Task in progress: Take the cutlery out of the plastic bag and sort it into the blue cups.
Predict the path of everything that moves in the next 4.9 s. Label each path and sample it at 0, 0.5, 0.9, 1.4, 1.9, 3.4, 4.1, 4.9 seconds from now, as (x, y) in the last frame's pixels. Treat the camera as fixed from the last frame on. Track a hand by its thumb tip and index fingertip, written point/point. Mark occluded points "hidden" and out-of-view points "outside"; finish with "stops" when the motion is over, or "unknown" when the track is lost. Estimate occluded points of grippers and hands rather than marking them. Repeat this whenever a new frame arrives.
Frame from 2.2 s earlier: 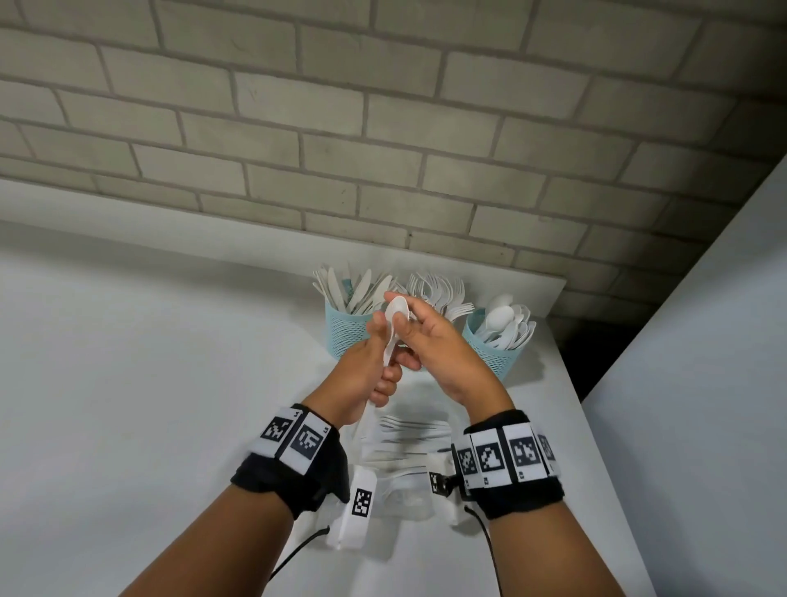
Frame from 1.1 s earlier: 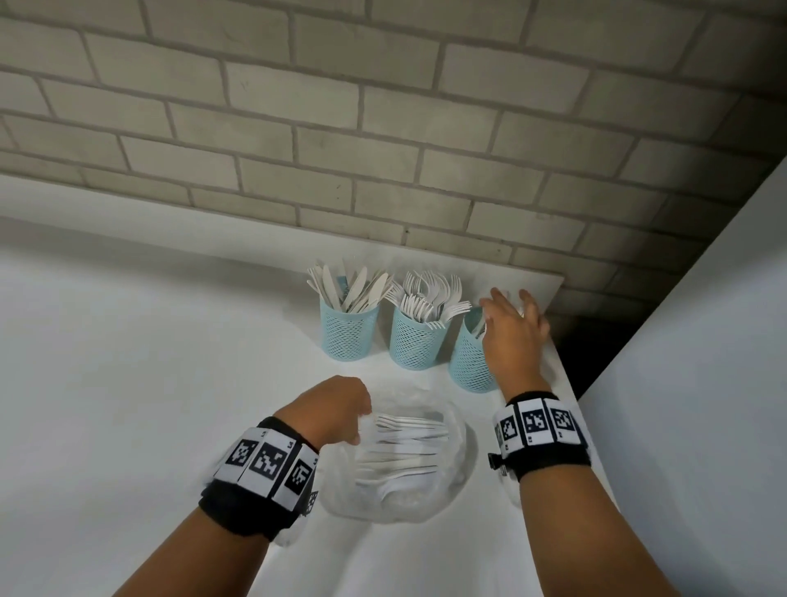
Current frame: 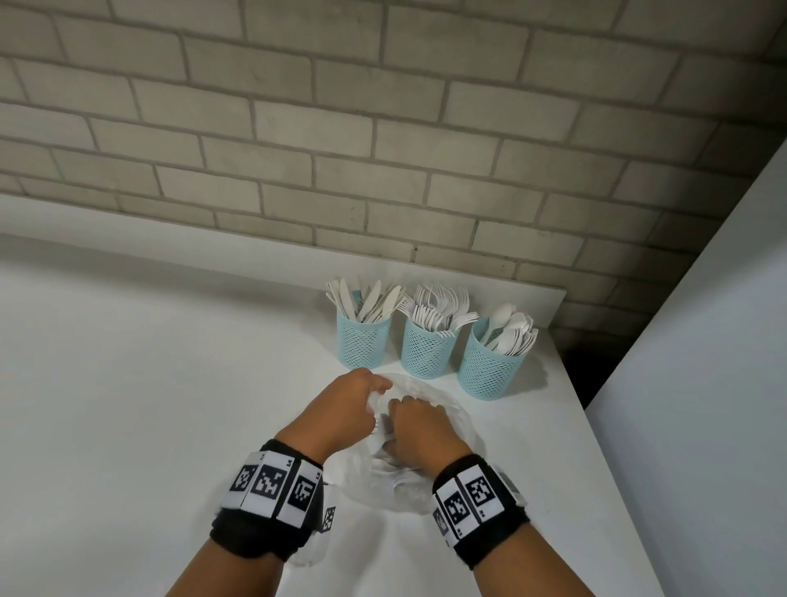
clear plastic bag: (396, 453) (403, 461) (403, 461) (408, 462) (418, 461) stops
bunch of white plastic cutlery: hidden (391, 417) (390, 417) (422, 408) (425, 347) (427, 345) (396, 329) (419, 335)
white plastic spoon: hidden hidden hidden hidden hidden (438, 352) (518, 258) hidden
left hand: (367, 408)/(392, 376) (371, 414)/(397, 384) (366, 410)/(389, 382) (368, 408)/(380, 378) (432, 356)/(440, 372) (416, 357)/(424, 378) (388, 331)/(393, 351) (411, 350)/(428, 352)
right hand: (382, 430)/(393, 408) (398, 430)/(404, 428) (393, 430)/(410, 432) (409, 411)/(403, 424) (420, 333)/(400, 338) (441, 329)/(442, 329) (557, 221)/(554, 225) (465, 290)/(482, 268)

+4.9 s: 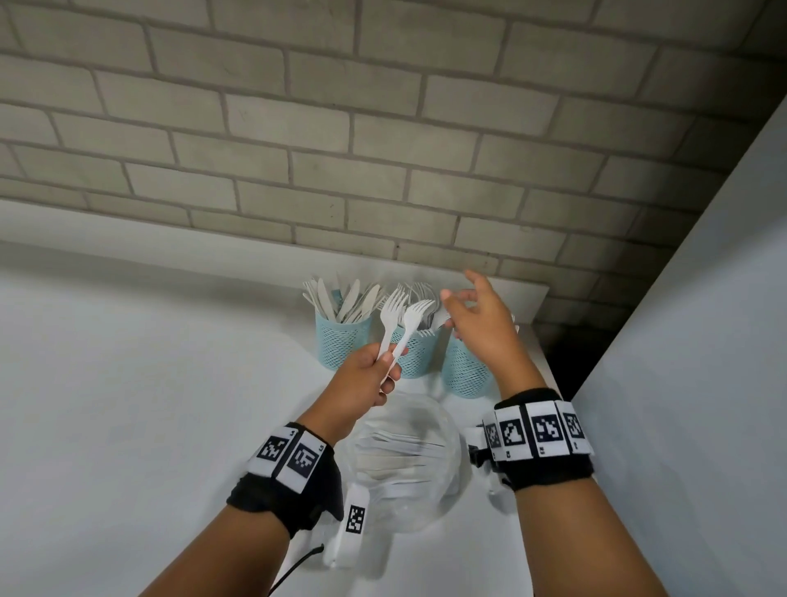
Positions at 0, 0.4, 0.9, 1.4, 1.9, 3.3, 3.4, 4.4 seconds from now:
clear plastic bag: (400, 464) (400, 464) (400, 464) (392, 460) (389, 459) (380, 471) (382, 469) (393, 465)
bunch of white plastic cutlery: (397, 335) (403, 335) (421, 338) (431, 306) hidden hidden hidden hidden
bunch of white plastic cutlery: hidden hidden hidden hidden hidden (384, 407) (402, 389) (389, 361)
left hand: (388, 351)/(406, 352) (398, 340)/(417, 364) (399, 364)/(385, 361) (352, 424)/(362, 395) (329, 412)/(362, 403) (328, 438)/(343, 401) (337, 443)/(348, 405) (390, 371)/(406, 371)
right hand: (443, 289)/(461, 266) (411, 311)/(408, 306) (448, 301)/(441, 304) (451, 275)/(443, 274) (406, 331)/(385, 339) (392, 429)/(391, 428) (395, 409)/(387, 405) (409, 340)/(405, 336)

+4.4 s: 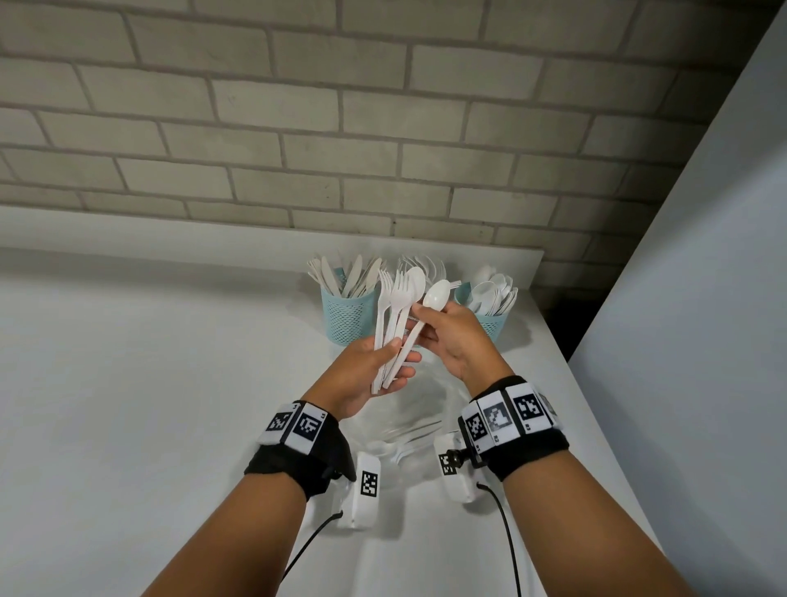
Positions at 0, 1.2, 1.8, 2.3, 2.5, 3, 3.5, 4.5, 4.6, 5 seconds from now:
bunch of white plastic cutlery: (397, 327) (416, 303) (424, 291) (423, 293) (428, 298) (465, 237) (408, 275) hidden hidden hidden
white plastic spoons: (418, 327) (446, 316) (483, 282) hidden hidden hidden hidden hidden hidden hidden
left hand: (400, 336)/(414, 335) (421, 313)/(432, 334) (407, 288)/(435, 315) (411, 306)/(420, 321) (414, 314)/(417, 330) (397, 382)/(392, 378) (366, 419)/(383, 390) (350, 438)/(364, 394) (350, 439)/(364, 388) (350, 437)/(364, 375)
right hand: (415, 306)/(411, 303) (452, 294)/(461, 282) (506, 267)/(497, 253) (452, 256)/(456, 237) (416, 288)/(427, 257) (495, 213)/(492, 205) (415, 267)/(416, 267) (396, 449)/(389, 419) (391, 447)/(390, 419) (387, 443)/(400, 423)

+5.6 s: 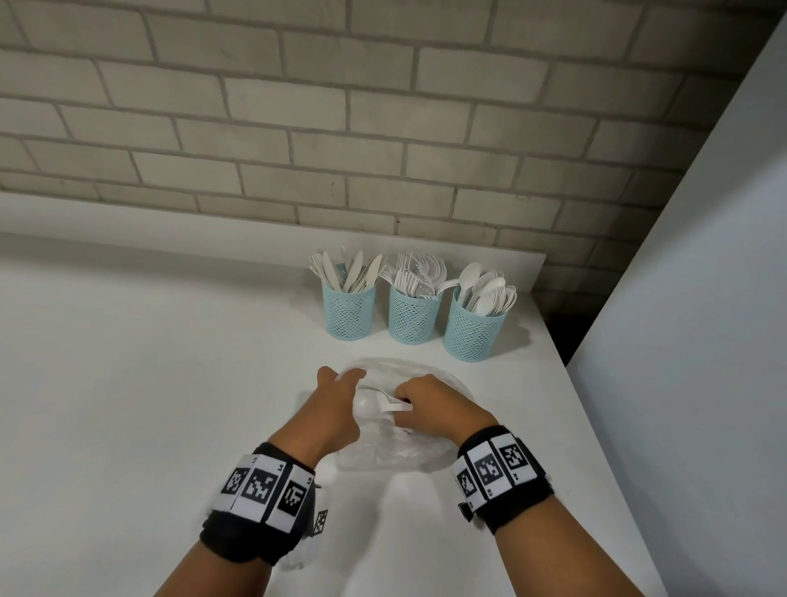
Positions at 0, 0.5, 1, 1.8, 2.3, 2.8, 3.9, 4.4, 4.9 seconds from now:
bunch of white plastic cutlery: (384, 404) (392, 379) (410, 348) (378, 337) (376, 335) (402, 334) (392, 313) (389, 306) (372, 301)
white plastic spoon: hidden hidden (422, 343) (388, 331) (387, 330) (413, 331) (477, 298) hidden hidden
white plastic fork: hidden hidden hidden hidden hidden hidden (396, 301) (394, 294) (445, 215)
left hand: (348, 425)/(364, 367) (345, 424)/(356, 366) (363, 411)/(351, 366) (384, 311)/(400, 319) (390, 308)/(399, 311) (413, 306)/(430, 320) (396, 283)/(421, 298) (397, 276)/(420, 288) (380, 258)/(406, 279)
right hand: (395, 416)/(406, 419) (404, 403)/(407, 404) (404, 362)/(393, 351) (374, 323)/(354, 368) (400, 290)/(402, 300) (407, 281)/(405, 287) (481, 267)/(484, 280) (402, 244)/(408, 217) (478, 181)/(469, 174)

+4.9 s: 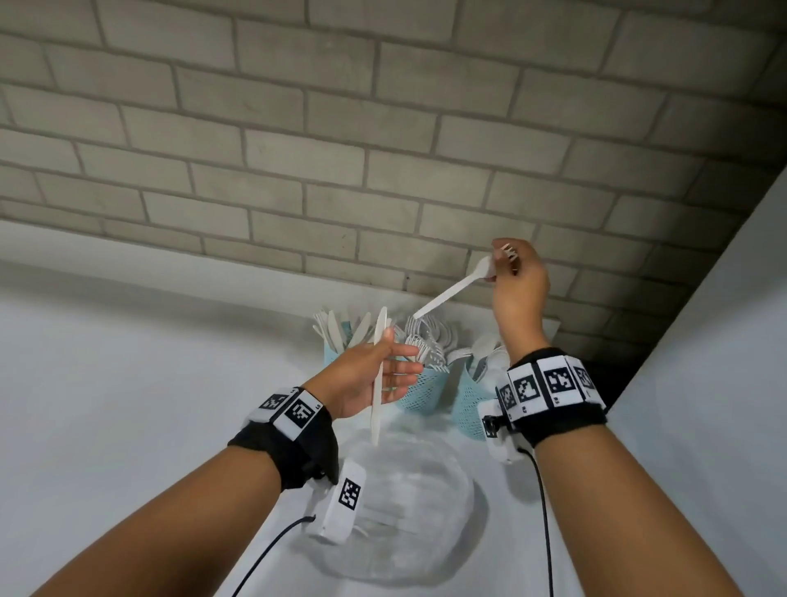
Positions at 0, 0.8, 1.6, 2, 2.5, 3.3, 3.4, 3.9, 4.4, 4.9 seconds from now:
clear plastic bag: (400, 505) (400, 505) (400, 505) (387, 521) (369, 524) (375, 506) (375, 505) (376, 501) (386, 494) (391, 505)
bunch of white plastic cutlery: (379, 373) (375, 370) (360, 338) hidden hidden hidden hidden hidden hidden hidden
bunch of white plastic cutlery: hidden hidden hidden hidden hidden (370, 502) (373, 498) (373, 480) (439, 434) (425, 413)
left hand: (390, 326)/(418, 351) (350, 303)/(405, 354) (381, 464)/(372, 425) (357, 515)/(362, 473) (328, 528)/(350, 453) (333, 499)/(348, 437) (328, 500)/(350, 437) (350, 487)/(350, 429) (325, 497)/(333, 438) (399, 455)/(379, 423)
right hand: (499, 252)/(490, 245) (390, 289)/(389, 275) (370, 321)/(364, 325) (372, 384)/(364, 406) (343, 551)/(355, 492) (378, 516)/(380, 510) (383, 519)/(384, 514) (368, 496)/(371, 480) (417, 412)/(404, 419) (422, 366)/(394, 378)

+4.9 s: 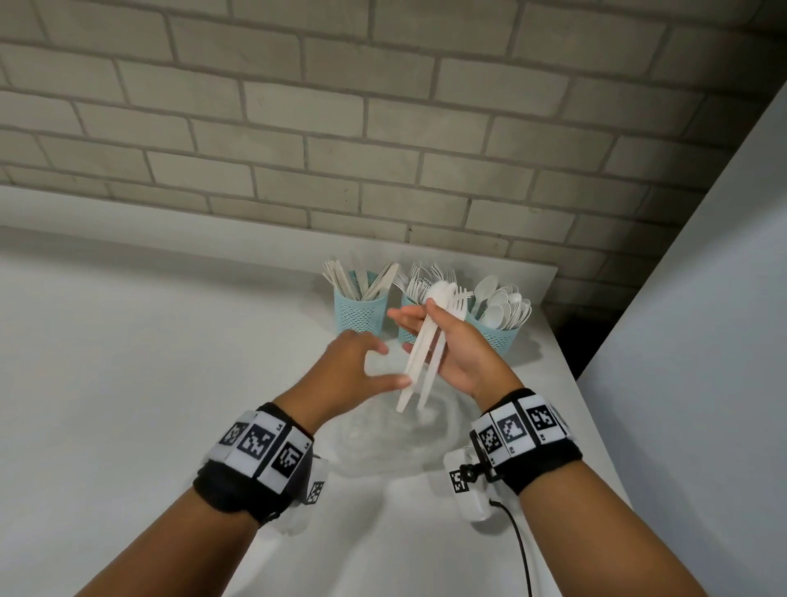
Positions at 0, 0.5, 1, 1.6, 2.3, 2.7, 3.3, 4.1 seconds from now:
bunch of white plastic cutlery: (430, 342) (411, 342) (396, 333) (391, 320) (383, 322) hidden hidden hidden
white plastic fork: (440, 347) (424, 339) (418, 335) (452, 283) hidden hidden hidden hidden
white plastic knife: hidden hidden (401, 332) (397, 316) (392, 327) (425, 246) (357, 286) hidden
white plastic spoon: hidden hidden (390, 326) (390, 314) (382, 313) (348, 303) (332, 305) (515, 247)
left hand: (408, 376)/(389, 352) (419, 348)/(429, 359) (404, 338)/(420, 347) (385, 318)/(408, 335) (389, 322)/(405, 327) (348, 311)/(370, 323) (325, 314)/(350, 321) (372, 339)/(375, 341)
right hand: (427, 301)/(401, 312) (406, 305)/(380, 311) (416, 314)/(418, 295) (473, 260)/(462, 245) (393, 303)/(397, 277) (468, 214)/(463, 205) (356, 262)/(349, 252) (520, 221)/(548, 206)

